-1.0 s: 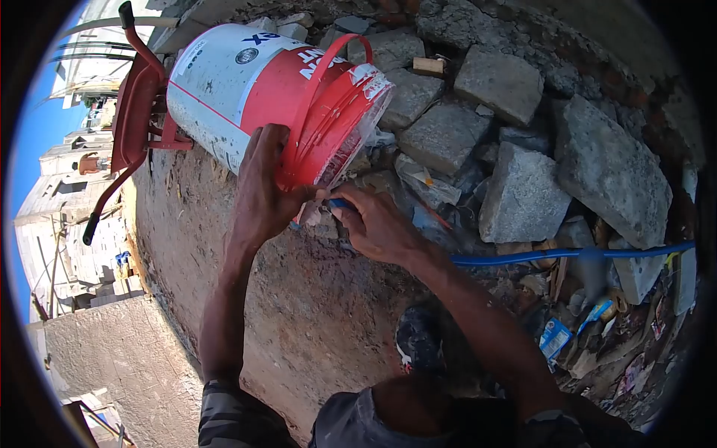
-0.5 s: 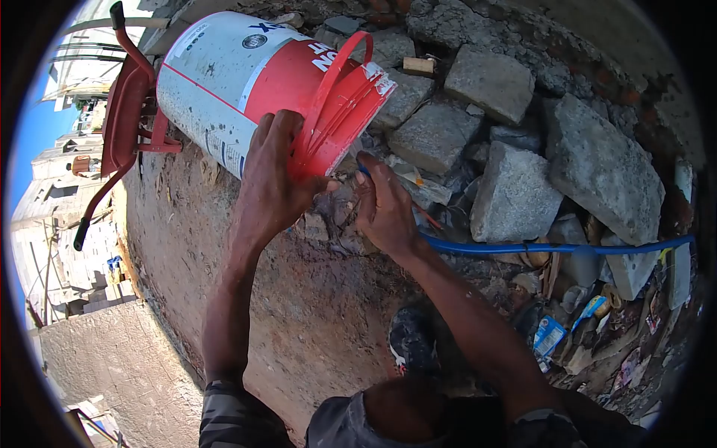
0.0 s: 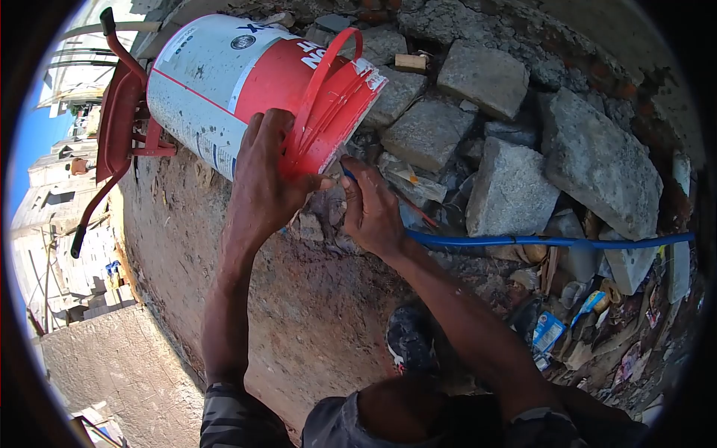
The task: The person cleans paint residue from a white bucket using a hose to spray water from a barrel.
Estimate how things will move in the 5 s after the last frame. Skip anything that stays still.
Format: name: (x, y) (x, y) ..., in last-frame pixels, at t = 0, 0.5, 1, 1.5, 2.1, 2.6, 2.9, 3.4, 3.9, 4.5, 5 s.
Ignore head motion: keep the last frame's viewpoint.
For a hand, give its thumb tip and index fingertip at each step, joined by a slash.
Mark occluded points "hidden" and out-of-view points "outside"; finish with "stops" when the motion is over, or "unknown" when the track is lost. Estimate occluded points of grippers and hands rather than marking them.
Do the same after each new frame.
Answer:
red and white paint bucket: (261, 99) (252, 109) (252, 110) (269, 108) (255, 139) (196, 125) (162, 105) (227, 79) (264, 105) (231, 177) (231, 177)
blue hose: (515, 240) (514, 254) (506, 248) (516, 251) (535, 288) (535, 284) (535, 284) (573, 273) (660, 333) hidden hidden
left hand: (325, 181)/(294, 125) (320, 185)/(287, 133) (313, 186)/(285, 135) (341, 203)/(329, 153) (249, 188)/(221, 138) (259, 210)/(226, 169) (239, 194)/(210, 159) (147, 147)/(135, 96) (154, 190)/(169, 158) (145, 272)/(143, 266) (525, 45)/(546, 46)
right hand: (348, 181)/(346, 161) (365, 171)/(362, 153) (318, 220)/(310, 206) (343, 219)/(336, 210) (393, 196)/(390, 182) (390, 194)/(389, 179) (389, 196)/(388, 179) (405, 155)/(403, 141) (502, 153)/(492, 141) (600, 155)/(554, 117) unknown

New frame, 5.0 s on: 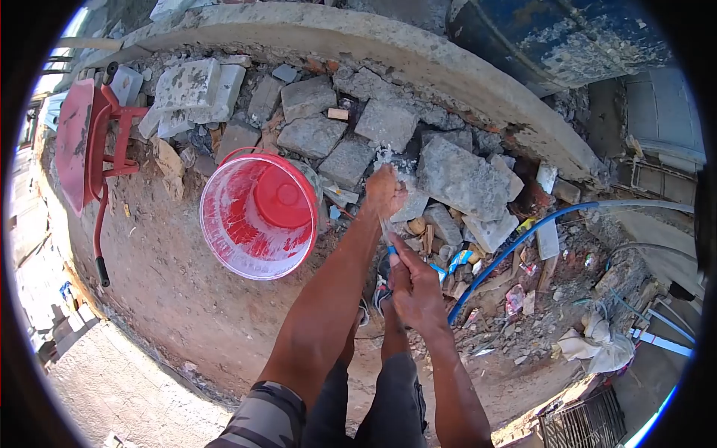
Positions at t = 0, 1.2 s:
blue hose: (493, 267) (478, 234)
left hand: (391, 168)/(400, 167) (447, 193)/(456, 210)
right hand: (396, 261)/(395, 238) (430, 90)/(421, 89)

